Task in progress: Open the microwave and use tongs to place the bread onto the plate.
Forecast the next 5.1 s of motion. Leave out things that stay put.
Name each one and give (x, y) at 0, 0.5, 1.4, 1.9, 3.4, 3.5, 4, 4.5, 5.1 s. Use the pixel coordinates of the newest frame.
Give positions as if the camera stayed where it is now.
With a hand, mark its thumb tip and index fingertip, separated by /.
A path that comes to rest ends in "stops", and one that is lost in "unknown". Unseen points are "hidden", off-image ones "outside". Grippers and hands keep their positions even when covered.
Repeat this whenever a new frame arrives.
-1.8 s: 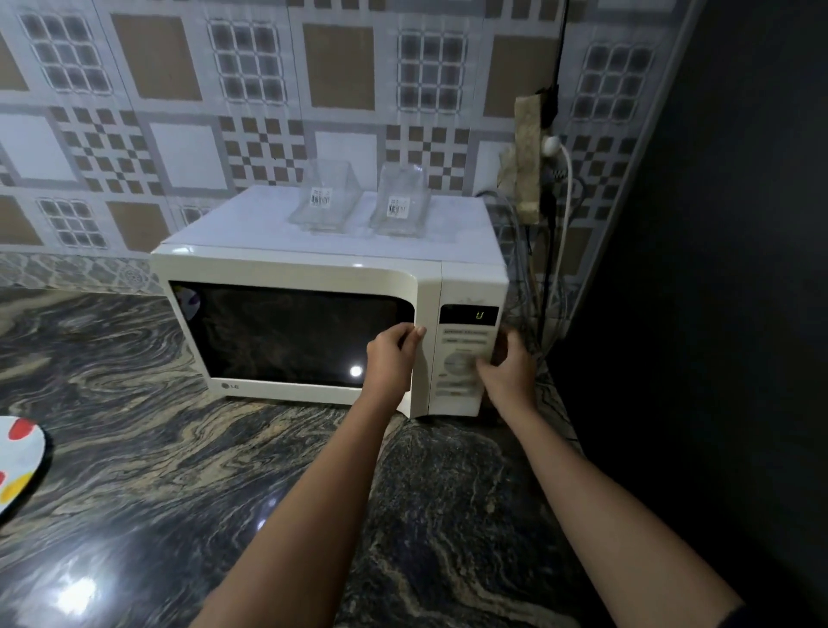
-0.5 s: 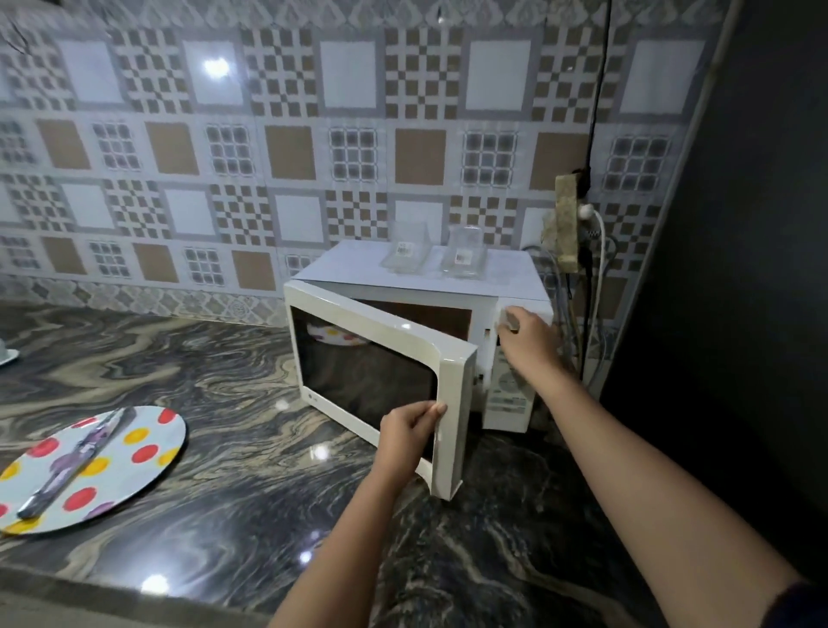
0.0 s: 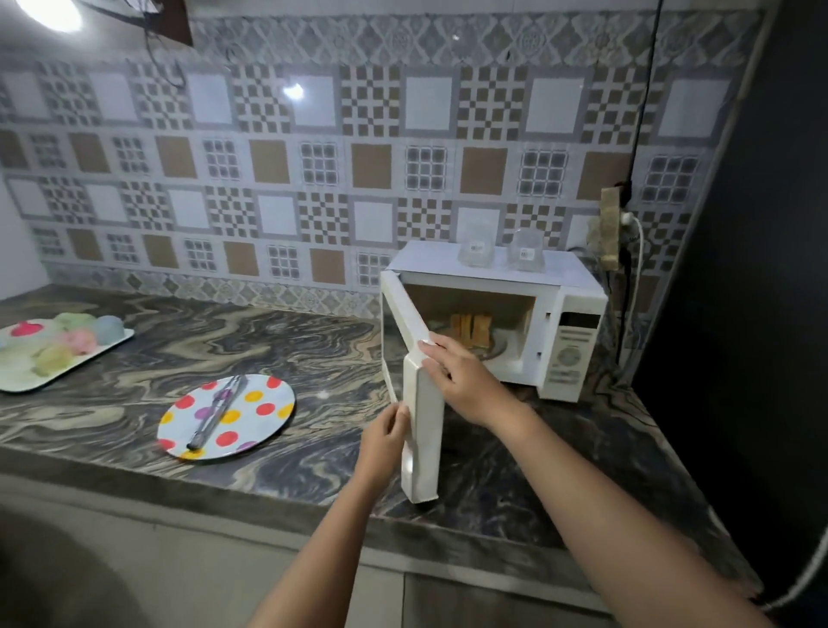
white microwave door with dark window: (401, 369) (355, 374) (335, 373) (332, 375) (336, 362) stops
polka-dot plate: (226, 416) (226, 416) (226, 416) (226, 416) (241, 432) (237, 431) (197, 445) (115, 543) outside
left hand: (407, 406)/(418, 423) (302, 392)/(317, 391) (269, 390)/(286, 391) (268, 405)/(272, 422) (176, 400)/(186, 399) (174, 400)/(186, 397) (121, 413)/(136, 408) (1, 514)/(29, 501) (202, 572)/(224, 552)
right hand: (422, 362)/(418, 341) (321, 372)/(322, 353) (264, 365)/(282, 343) (268, 360)/(275, 341) (292, 416)/(297, 410) (289, 416)/(294, 407) (252, 424)/(267, 412) (205, 513)/(230, 489) outside/(425, 615)

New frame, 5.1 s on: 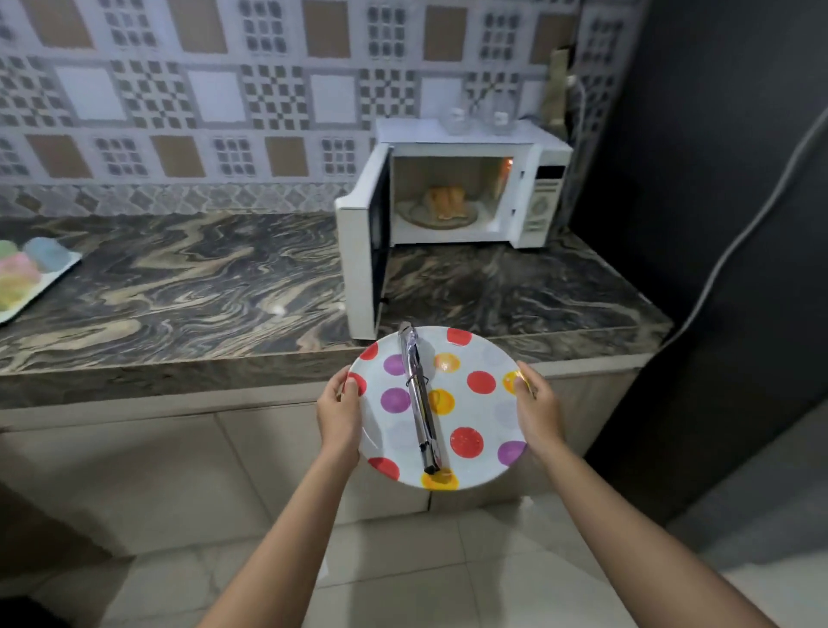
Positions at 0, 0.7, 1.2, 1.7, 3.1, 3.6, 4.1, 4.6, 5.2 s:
polka-dot plate: (437, 407) (490, 306) (475, 275) (476, 277) (498, 281) stops
metal tongs: (419, 398) (419, 398) (419, 398) (419, 398) (490, 208) (483, 193) (492, 197) (482, 188) (456, 186)
left hand: (352, 379)/(357, 368) (436, 289)/(443, 286) (426, 269)/(427, 272) (428, 272)/(431, 274) (452, 218)/(460, 229) (436, 195)/(440, 193) (455, 200)/(459, 203) (427, 256)/(424, 258) (435, 260)/(423, 253)
right hand: (519, 376)/(517, 361) (545, 295)/(541, 298) (512, 260)/(508, 267) (512, 264)/(512, 269) (470, 235)/(474, 239) (488, 243)/(498, 244) (472, 219)/(475, 234) (459, 218)/(471, 219) (436, 218)/(460, 209)

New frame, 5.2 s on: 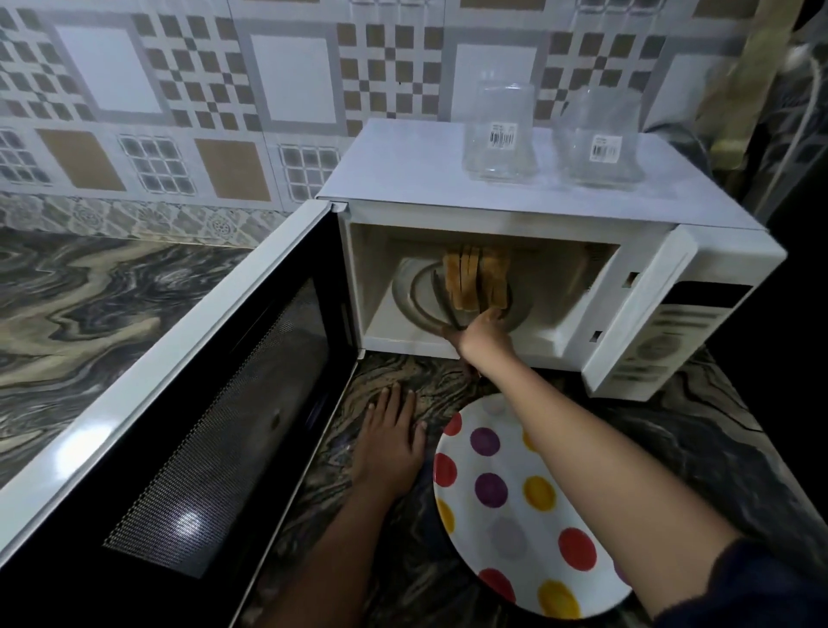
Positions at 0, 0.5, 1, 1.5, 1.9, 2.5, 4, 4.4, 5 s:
metal tongs: (466, 324) (462, 307) (465, 304) (476, 320) (551, 441) (598, 534) (503, 300) (499, 288) (527, 319)
larger bunch of bread slices: (462, 277) (461, 273) (461, 272) (472, 293) (550, 402) (605, 501) (605, 518) stops
smaller bunch of bread slices: (494, 278) (494, 278) (494, 278) (494, 278) (494, 278) (494, 278) (495, 269) (496, 262) (519, 290)
left hand: (423, 419)/(410, 383) (422, 419)/(409, 381) (423, 418)/(410, 381) (422, 418)/(411, 383) (414, 473)/(404, 425) (404, 516)/(397, 457) (422, 414)/(411, 378) (421, 414)/(410, 377) (416, 429)/(407, 387)
right hand: (443, 326)/(496, 304) (453, 302)/(469, 307) (454, 296)/(466, 296) (463, 330)/(484, 324) (534, 451)/(570, 439) (571, 556)/(633, 549) (486, 305)/(518, 304) (493, 293)/(510, 287) (507, 320)/(531, 323)

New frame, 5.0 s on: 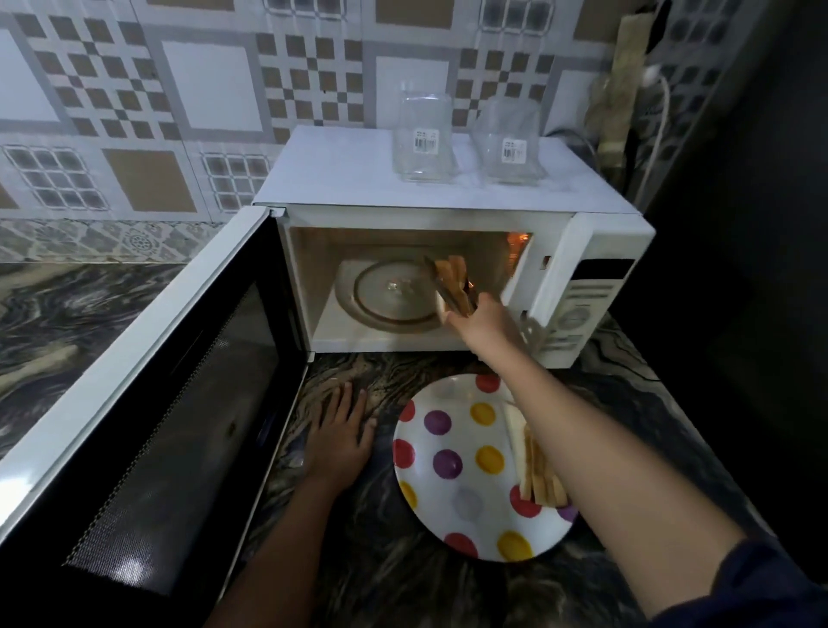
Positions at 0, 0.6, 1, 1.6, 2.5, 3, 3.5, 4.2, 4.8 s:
metal tongs: (463, 306) (495, 457) (510, 479) (521, 458) (453, 443) (462, 434) (452, 450) (442, 442) (444, 466)
smaller bunch of bread slices: (453, 278) (487, 419) (504, 443) (506, 462) stops
left hand: (373, 419)/(360, 383) (369, 507)/(357, 456) (369, 524)/(356, 471) (370, 524)/(356, 470) (390, 402)/(412, 406) (411, 398)/(432, 406) (374, 443)/(379, 448) (371, 502)/(354, 458) (373, 503)/(355, 458)
right hand: (446, 308)/(467, 309) (482, 468)/(513, 432) (501, 492)/(526, 479) (507, 483)/(556, 442) (465, 475)/(463, 453) (493, 454)/(487, 466) (454, 450)/(457, 474) (450, 460)/(451, 455) (495, 393)/(495, 389)

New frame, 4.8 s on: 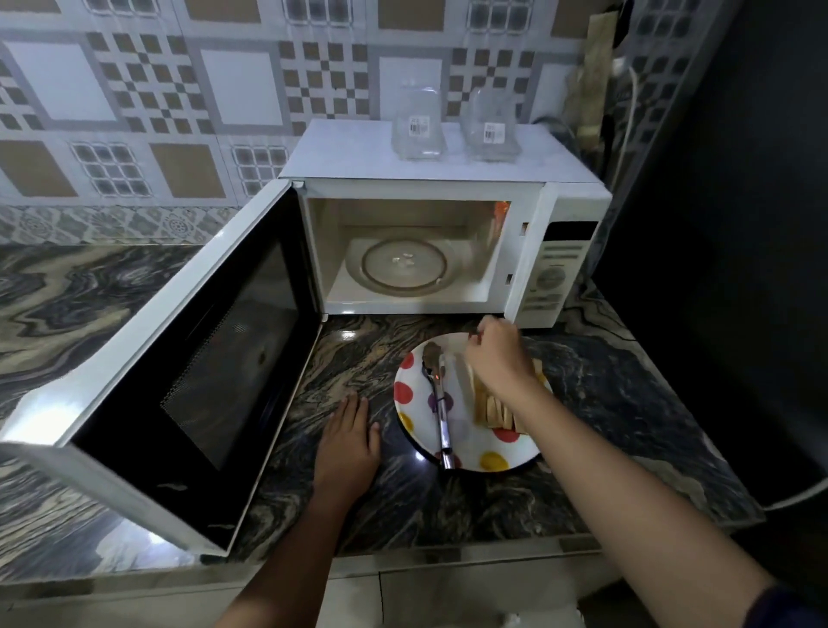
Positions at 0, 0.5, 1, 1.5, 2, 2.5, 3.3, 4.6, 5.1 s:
polka-dot plate: (474, 401) (474, 401) (475, 403) (476, 398) (475, 439) outside outside (94, 453) (140, 449)
left hand: (376, 423)/(362, 396) (372, 391)/(369, 393) (394, 382)/(397, 385) (399, 381)/(401, 373) (390, 426)/(388, 411) outside outside outside outside
right hand: (477, 334)/(479, 333) (550, 383)/(548, 374) (551, 377)/(544, 371) (548, 363)/(539, 356) (550, 402)/(545, 389) (531, 597)/(517, 562) outside (119, 399)/(116, 409) (158, 408)/(165, 413)

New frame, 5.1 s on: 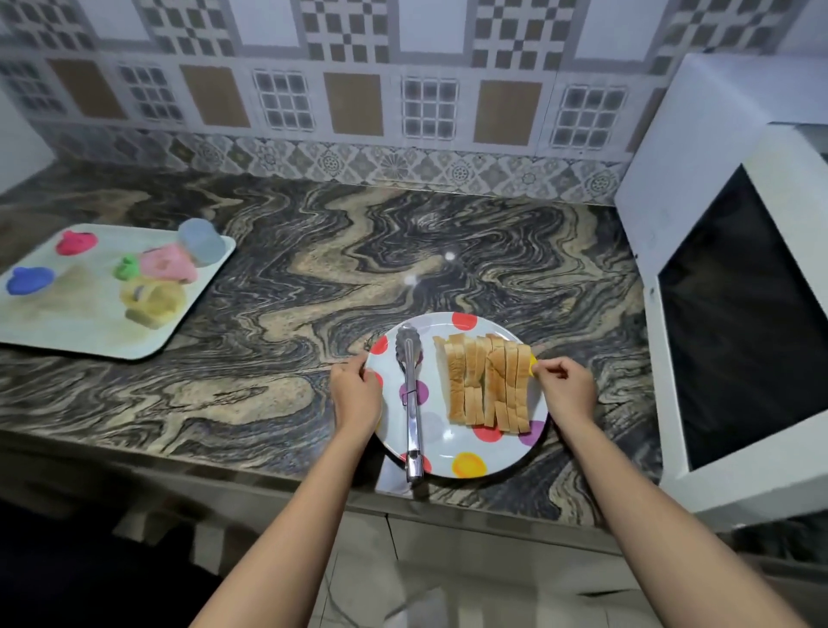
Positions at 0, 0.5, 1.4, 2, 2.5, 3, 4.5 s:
white microwave door with dark window: (744, 324) (744, 324) (780, 354) (778, 342) (812, 299) (780, 251) (765, 241)
polka-dot plate: (457, 394) (457, 384) (426, 352) stops
left hand: (366, 376)/(373, 362) (363, 407)/(368, 369) (675, 325)/(685, 308) outside outside outside outside
right hand: (537, 364)/(536, 369) (555, 388)/(547, 367) outside outside outside outside outside

